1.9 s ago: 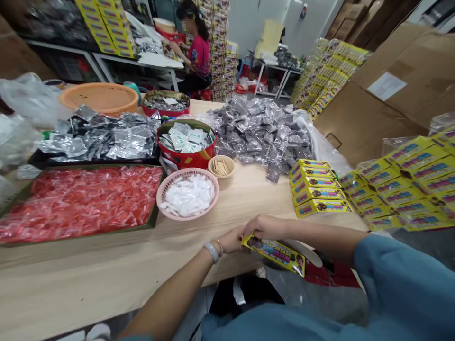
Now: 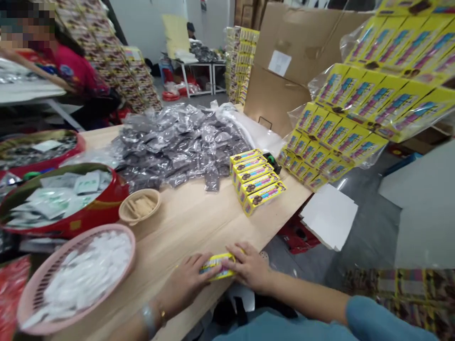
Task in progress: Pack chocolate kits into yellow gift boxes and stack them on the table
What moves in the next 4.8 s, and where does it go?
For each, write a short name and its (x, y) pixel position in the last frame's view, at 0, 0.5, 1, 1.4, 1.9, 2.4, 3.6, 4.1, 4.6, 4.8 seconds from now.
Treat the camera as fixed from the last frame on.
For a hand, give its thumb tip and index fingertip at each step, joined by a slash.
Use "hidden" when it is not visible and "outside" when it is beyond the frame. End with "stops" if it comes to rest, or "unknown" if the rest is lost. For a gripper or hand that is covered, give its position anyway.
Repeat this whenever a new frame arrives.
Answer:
yellow chocolate kit box: (218, 267) (272, 200) (273, 199) (272, 198) (273, 203) (272, 199) (275, 205) stops
white and yellow cardboard display tray: (329, 216) (329, 216) (329, 216) (329, 216) (329, 216) (329, 216) (326, 218) (389, 237) (291, 230) (224, 282)
left hand: (205, 279)/(223, 268) (277, 204)/(282, 196) (276, 204)/(281, 196) (277, 205)/(281, 199) (262, 211)/(268, 205) (262, 209)/(268, 202) (293, 214)/(296, 210) (360, 221)/(342, 206) (242, 248)/(248, 233) (187, 262)/(192, 248)
right hand: (237, 282)/(225, 266) (272, 161)/(272, 162) (287, 174)/(290, 176) (286, 202)/(290, 212) (274, 162)/(274, 162) (289, 178)/(291, 180) (334, 218)/(346, 225) (409, 253)/(401, 253) unknown

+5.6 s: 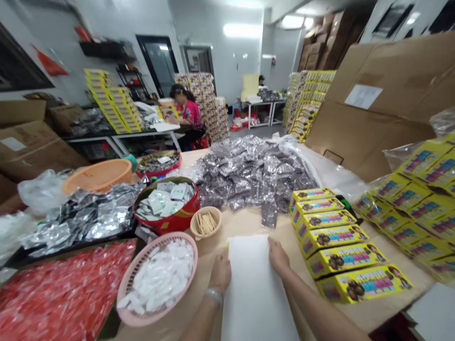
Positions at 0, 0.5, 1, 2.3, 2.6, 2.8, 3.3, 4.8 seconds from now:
white and yellow cardboard display tray: (256, 294) (262, 297) outside (248, 263) outside outside outside outside
left hand: (229, 267)/(230, 254) (227, 241)/(231, 255) (235, 274)/(239, 273) (207, 258)/(210, 248) outside (246, 279)/(242, 265) (238, 266)/(238, 274) (241, 275)/(242, 278)
right hand: (273, 255)/(268, 245) (271, 237)/(272, 248) (273, 262)/(271, 267) (270, 253)/(267, 251) (306, 334)/outside (303, 298)/(304, 289) (287, 269)/(286, 276) (272, 279)/(269, 277)

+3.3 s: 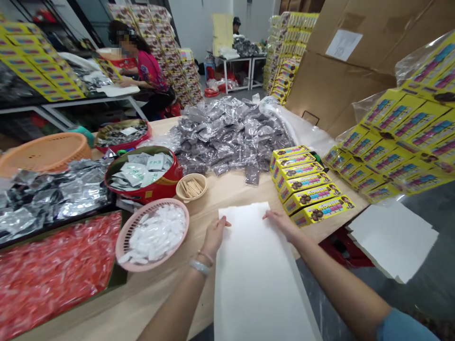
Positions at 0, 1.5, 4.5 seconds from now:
yellow chocolate kit box: (326, 209) (326, 209) (329, 191)
yellow chocolate kit box: (315, 194) (315, 194) (328, 184)
yellow chocolate kit box: (307, 181) (307, 181) (329, 178)
yellow chocolate kit box: (301, 170) (301, 170) (352, 164)
yellow chocolate kit box: (296, 160) (296, 160) (352, 160)
yellow chocolate kit box: (291, 152) (291, 152) (355, 154)
white and yellow cardboard display tray: (259, 277) (252, 276) (366, 224)
left hand: (224, 215)/(226, 223) (229, 224)/(230, 227) (326, 174)/(302, 173)
right hand: (266, 212)/(265, 217) (255, 223)/(252, 223) (293, 142)/(287, 156)

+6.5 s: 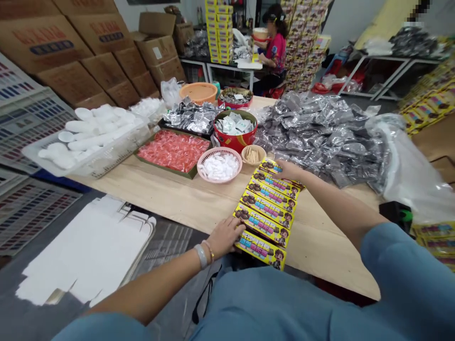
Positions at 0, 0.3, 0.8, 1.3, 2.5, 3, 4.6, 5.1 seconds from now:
yellow chocolate kit box: (259, 251) (255, 243) (254, 231) (252, 228) (260, 206) hidden hidden hidden
yellow chocolate kit box: (262, 225) (261, 225) (262, 220) (260, 220) (261, 200) (259, 197) hidden hidden
yellow chocolate kit box: (267, 208) (266, 208) (266, 206) (265, 206) (266, 192) (264, 190) (277, 213) (279, 215)
yellow chocolate kit box: (271, 194) (270, 194) (271, 192) (269, 192) (274, 184) (271, 183) (270, 199) (268, 198)
yellow chocolate kit box: (275, 183) (275, 180) (274, 180) (274, 179) hidden hidden (266, 187) (265, 186)
yellow chocolate kit box: (280, 172) (279, 169) (281, 170) (281, 169) (278, 163) (272, 168) (266, 175) (266, 175)
white and yellow cardboard display tray: hidden hidden hidden hidden hidden (237, 190) (286, 219) (287, 216)
left hand: (241, 252)/(244, 231) (250, 225)/(256, 215) (255, 213)/(262, 208) (255, 201)/(261, 197) (258, 188)/(270, 181) (260, 185)/(269, 182) (257, 162)/(256, 172) (303, 174)/(294, 184)
right hand: (273, 177)/(273, 164) (272, 176)/(273, 161) (272, 175)/(274, 160) (272, 174)/(272, 158) (274, 160)/(269, 154) (266, 162)/(263, 159) (297, 185)/(284, 188) (288, 193)/(284, 195)

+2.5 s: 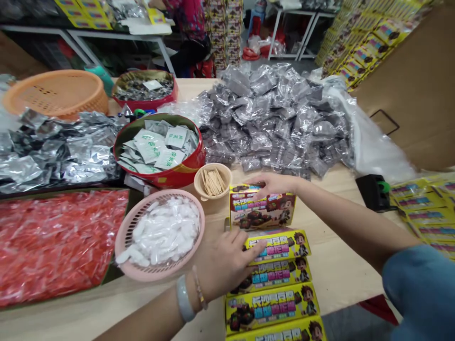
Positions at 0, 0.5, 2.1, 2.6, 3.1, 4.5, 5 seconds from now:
yellow chocolate kit box: (279, 333) hidden hidden hidden hidden (277, 308) hidden
yellow chocolate kit box: (272, 307) (268, 306) hidden hidden hidden (272, 277) hidden
yellow chocolate kit box: (270, 275) (267, 276) (293, 286) (297, 287) (300, 286) (269, 250) (309, 284)
yellow chocolate kit box: (273, 246) (270, 251) (273, 264) (270, 262) (275, 261) (267, 228) (289, 251)
yellow chocolate kit box: hidden hidden (259, 243) (257, 241) (264, 239) (266, 211) (279, 217)
yellow chocolate kit box: (262, 199) (254, 203) (251, 220) (249, 218) (258, 221) (266, 194) (279, 193)
white and yellow cardboard display tray: hidden (220, 310) (300, 271) (301, 269) (302, 274) (271, 262) (305, 261)
left hand: (253, 265)/(265, 244) (254, 263)/(265, 247) (230, 211)/(231, 213) (301, 202)/(291, 214) (302, 216)/(295, 221) (257, 307)/(240, 272) (315, 240)/(311, 217)
right hand: (256, 199)/(242, 185) (243, 199)/(233, 190) (294, 215)/(278, 220) (280, 216)/(276, 219) (280, 215)/(276, 219) (305, 291)/(296, 262) (326, 248)/(318, 236)

